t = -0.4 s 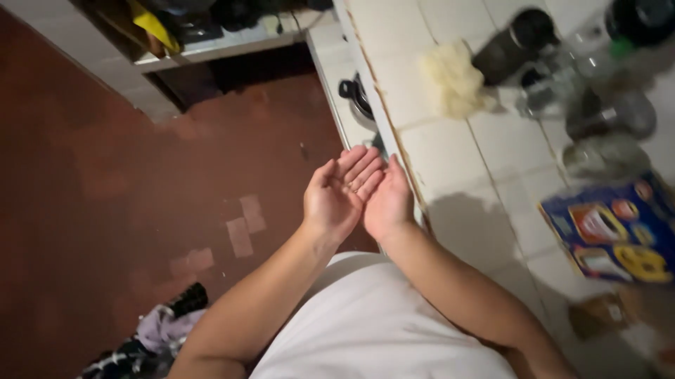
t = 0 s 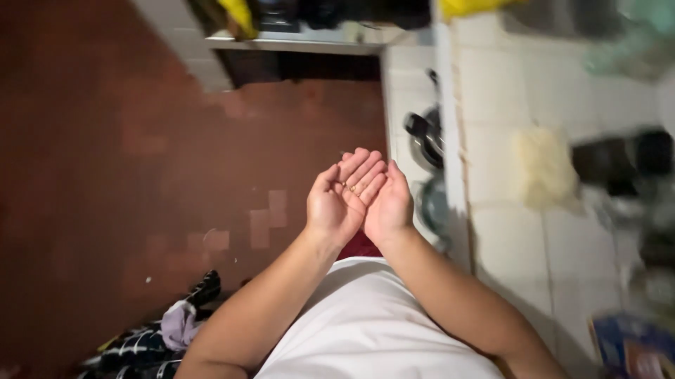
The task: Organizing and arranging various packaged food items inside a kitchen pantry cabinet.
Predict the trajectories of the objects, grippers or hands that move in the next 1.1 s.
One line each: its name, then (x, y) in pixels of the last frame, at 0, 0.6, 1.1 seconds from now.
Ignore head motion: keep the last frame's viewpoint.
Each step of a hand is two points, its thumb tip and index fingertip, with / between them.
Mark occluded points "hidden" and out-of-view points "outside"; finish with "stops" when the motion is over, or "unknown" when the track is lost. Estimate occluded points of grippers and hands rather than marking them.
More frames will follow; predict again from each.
small food crumbs: (352, 188) (356, 241) outside
left hand: (334, 165)/(364, 151) (344, 218)/(374, 211) outside
right hand: (394, 162)/(359, 149) (395, 212)/(364, 202) outside

